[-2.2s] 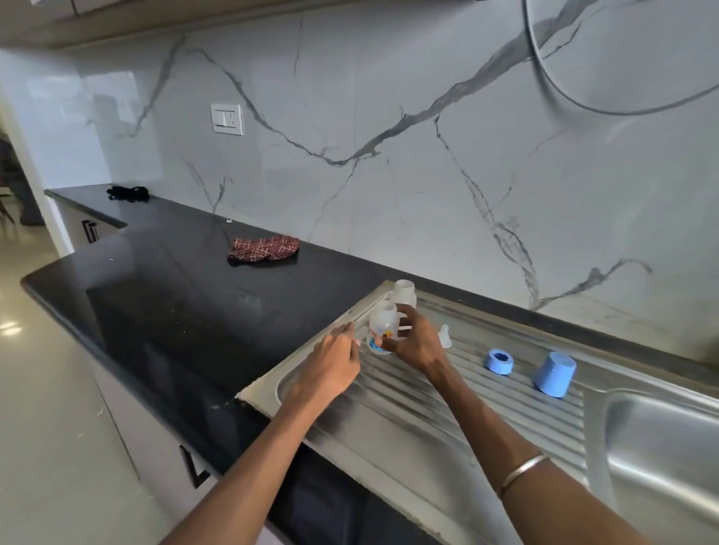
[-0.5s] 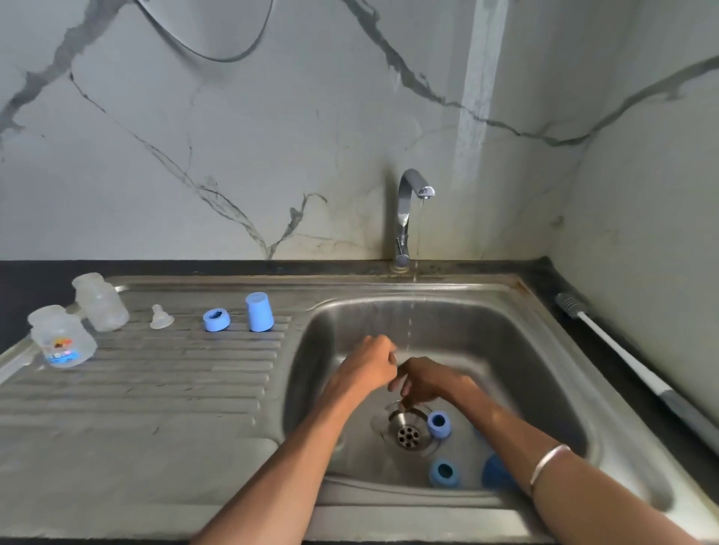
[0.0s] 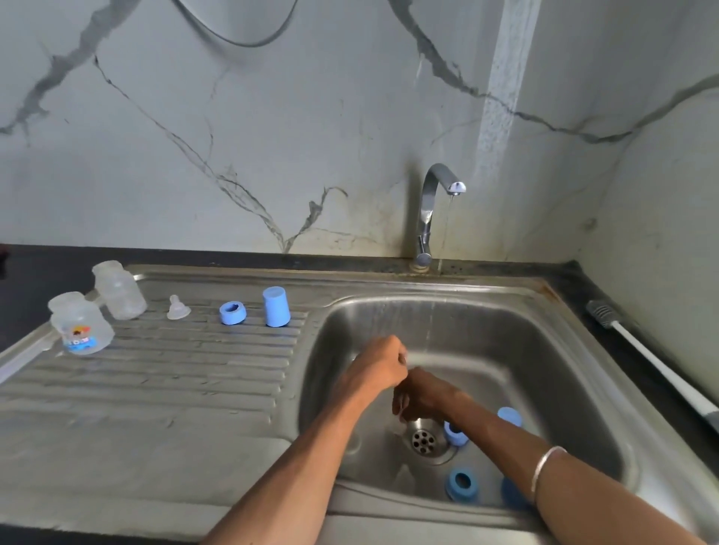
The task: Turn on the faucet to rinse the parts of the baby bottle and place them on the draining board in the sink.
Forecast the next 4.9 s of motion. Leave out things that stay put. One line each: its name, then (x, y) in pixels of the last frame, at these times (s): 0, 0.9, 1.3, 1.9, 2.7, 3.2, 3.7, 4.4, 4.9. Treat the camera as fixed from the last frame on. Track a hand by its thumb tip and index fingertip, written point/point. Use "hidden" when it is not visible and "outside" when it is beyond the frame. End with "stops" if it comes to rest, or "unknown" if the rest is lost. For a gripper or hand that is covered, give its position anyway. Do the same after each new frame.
clear bottle nipple: (398, 424) (434, 307) (427, 303) (428, 299) (439, 303) (428, 296) (435, 296) (430, 301) (325, 305)
left hand: (394, 361)/(404, 366) (430, 316)/(431, 306) (429, 300)/(437, 303) (427, 310)/(432, 307) (435, 297)/(435, 298) (421, 298)/(424, 301) (428, 304)/(427, 280) (428, 307)/(428, 305) (312, 321)/(327, 316)
right hand: (406, 422)/(396, 418) (446, 305)/(445, 310) (429, 310)/(432, 301) (426, 301)/(426, 297) (440, 309)/(441, 298) (435, 299)/(431, 291) (431, 294)/(439, 284) (434, 293)/(437, 290) (322, 307)/(326, 304)

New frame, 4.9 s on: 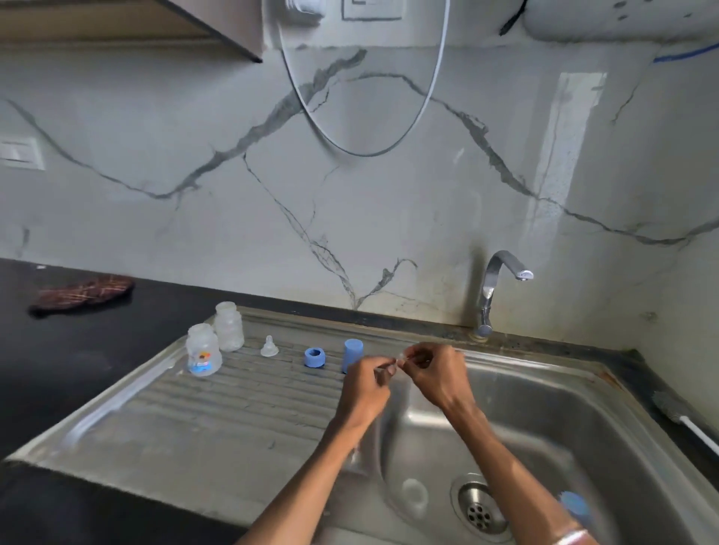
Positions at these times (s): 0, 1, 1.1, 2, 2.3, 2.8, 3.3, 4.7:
clear bottle nipple: (400, 361) (246, 372) stops
light blue screw ring: hidden hidden hidden (514, 508) (513, 507) (489, 387) (491, 379) (488, 378)
left hand: (388, 374)/(402, 371) (211, 378)/(218, 378) (217, 379)/(226, 383) (488, 420)/(497, 427) (472, 423)/(480, 424) (481, 394)/(487, 388) (481, 380)/(481, 370) (478, 385)/(488, 379)
right hand: (398, 363)/(403, 360) (256, 375)/(254, 362) (267, 373)/(263, 359) (517, 502)/(500, 485) (520, 518)/(504, 498) (486, 396)/(489, 386) (489, 387)/(491, 376) (482, 389)/(498, 362)

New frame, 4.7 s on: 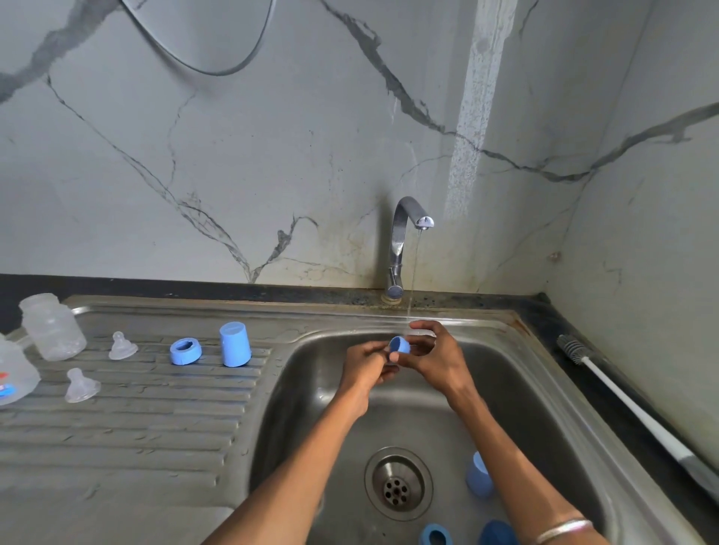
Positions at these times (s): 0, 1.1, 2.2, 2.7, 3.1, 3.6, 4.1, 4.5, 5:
light blue screw ring: (399, 346) (231, 364) (151, 390) stops
light blue bottle cap: (479, 475) (479, 475) (479, 475) (479, 475) (481, 474) (405, 360) (399, 347) (399, 337) (395, 332)
left hand: (389, 355)/(399, 347) (159, 388)/(188, 379) (243, 389)/(275, 362) (406, 391)/(409, 373) (392, 393)/(396, 372) (386, 362)/(392, 352) (387, 353)/(386, 336) (393, 351)/(394, 333) (396, 341)/(401, 336)
right hand: (391, 360)/(410, 326) (217, 384)/(232, 355) (323, 373)/(316, 369) (454, 433)/(454, 415) (476, 472)/(473, 454) (411, 356)/(414, 346) (406, 342)/(411, 332) (397, 335)/(403, 318) (395, 331)/(396, 322)

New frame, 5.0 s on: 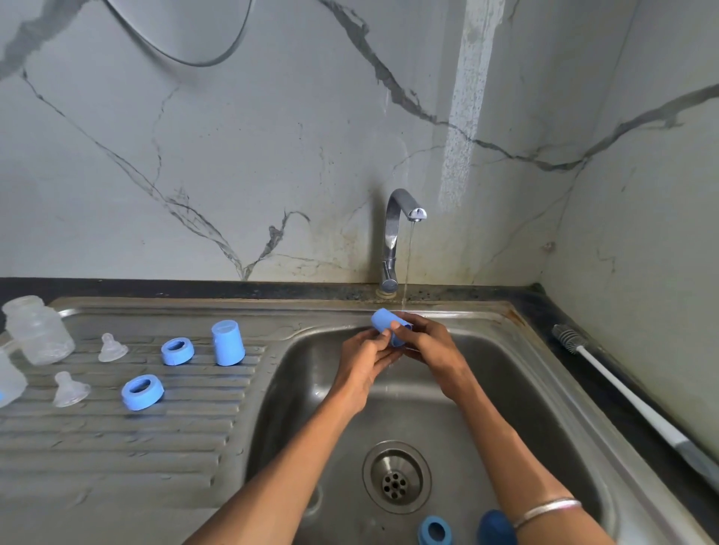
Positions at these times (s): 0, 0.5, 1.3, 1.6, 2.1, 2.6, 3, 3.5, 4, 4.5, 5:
light blue bottle cap: (390, 326) (396, 333) (398, 326) (396, 323) (398, 339) (279, 355) (200, 380) stops
plain frosted baby bottle: (315, 499) (315, 499) (315, 499) (315, 499) (315, 499) (315, 499) (315, 499) (315, 499) (320, 466) (325, 436) (385, 358)
left hand: (391, 335)/(396, 330) (394, 336)/(393, 334) (379, 332)/(388, 335) (385, 334)/(398, 346) (373, 348)/(387, 340) (233, 379)/(244, 393) (76, 415)/(114, 383) (127, 426)/(175, 396) (299, 398)/(322, 381) (312, 393)/(332, 378) (370, 362)/(366, 348)
right hand: (390, 325)/(391, 316) (387, 328)/(404, 311) (393, 319)/(403, 309) (391, 327)/(403, 308) (389, 348)/(408, 330) (268, 374)/(294, 343) (189, 395)/(215, 363) (242, 388)/(253, 361) (326, 529)/(299, 478) (313, 466)/(316, 439) (399, 348)/(401, 341)

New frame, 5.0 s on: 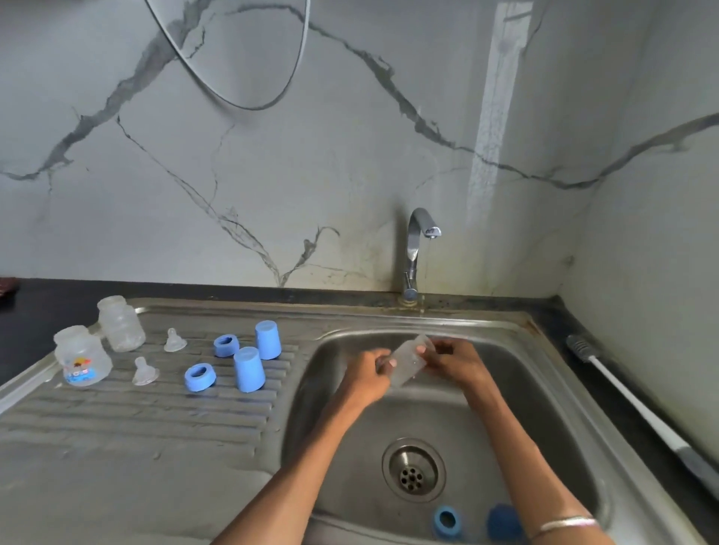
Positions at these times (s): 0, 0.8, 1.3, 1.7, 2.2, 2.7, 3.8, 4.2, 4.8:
plain frosted baby bottle: (406, 361) (420, 336) (424, 334) (425, 330) (420, 334) (411, 329) (423, 338) (428, 345) (432, 346)
left hand: (391, 363)/(388, 350) (415, 347)/(423, 347) (402, 332)/(405, 327) (414, 354)/(427, 350) (408, 316)/(418, 317) (393, 320)/(398, 321) (404, 317)/(410, 325) (426, 330)/(420, 318) (425, 332)/(424, 308)
right hand: (417, 351)/(420, 346) (423, 347)/(428, 327) (427, 331)/(438, 318) (419, 336)/(437, 315) (412, 353)/(430, 322) (416, 342)/(428, 325) (411, 353)/(426, 325) (413, 359)/(429, 336) (436, 333)/(426, 348)

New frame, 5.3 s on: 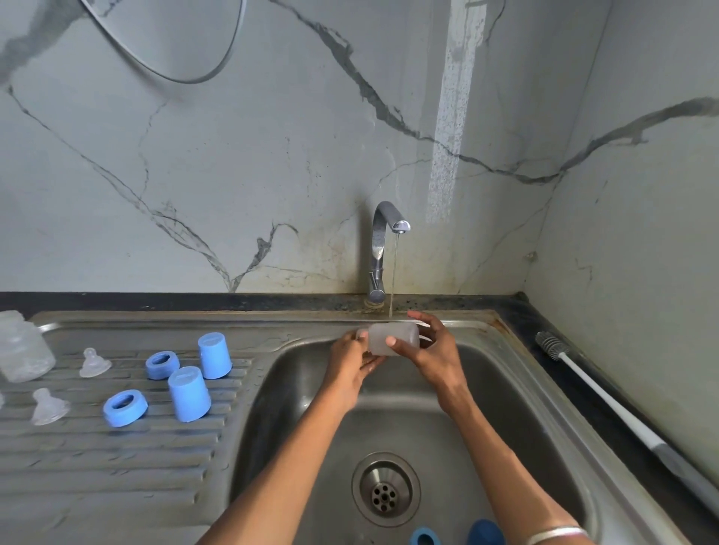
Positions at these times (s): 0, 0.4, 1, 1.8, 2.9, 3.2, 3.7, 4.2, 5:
plain frosted baby bottle: (390, 338) (386, 344) (374, 373) (123, 397) outside stops
teal screw ring: (424, 538) (424, 538) (424, 538) (424, 538) (424, 538) (424, 538) (424, 538) (424, 538) (417, 523)
left hand: (366, 337)/(373, 332) (373, 366)/(380, 355) (358, 361)/(352, 360) (120, 418)/(115, 382) outside outside (203, 411)/(215, 405) (388, 430)/(395, 422) (358, 431)/(371, 432)
right hand: (387, 341)/(407, 316) (383, 346)/(401, 314) (373, 401)/(391, 361) (183, 439)/(201, 395) (18, 458)/(18, 433) (88, 428)/(79, 415) (312, 416)/(293, 413) (430, 500)/(410, 493) (417, 529)/(411, 502)

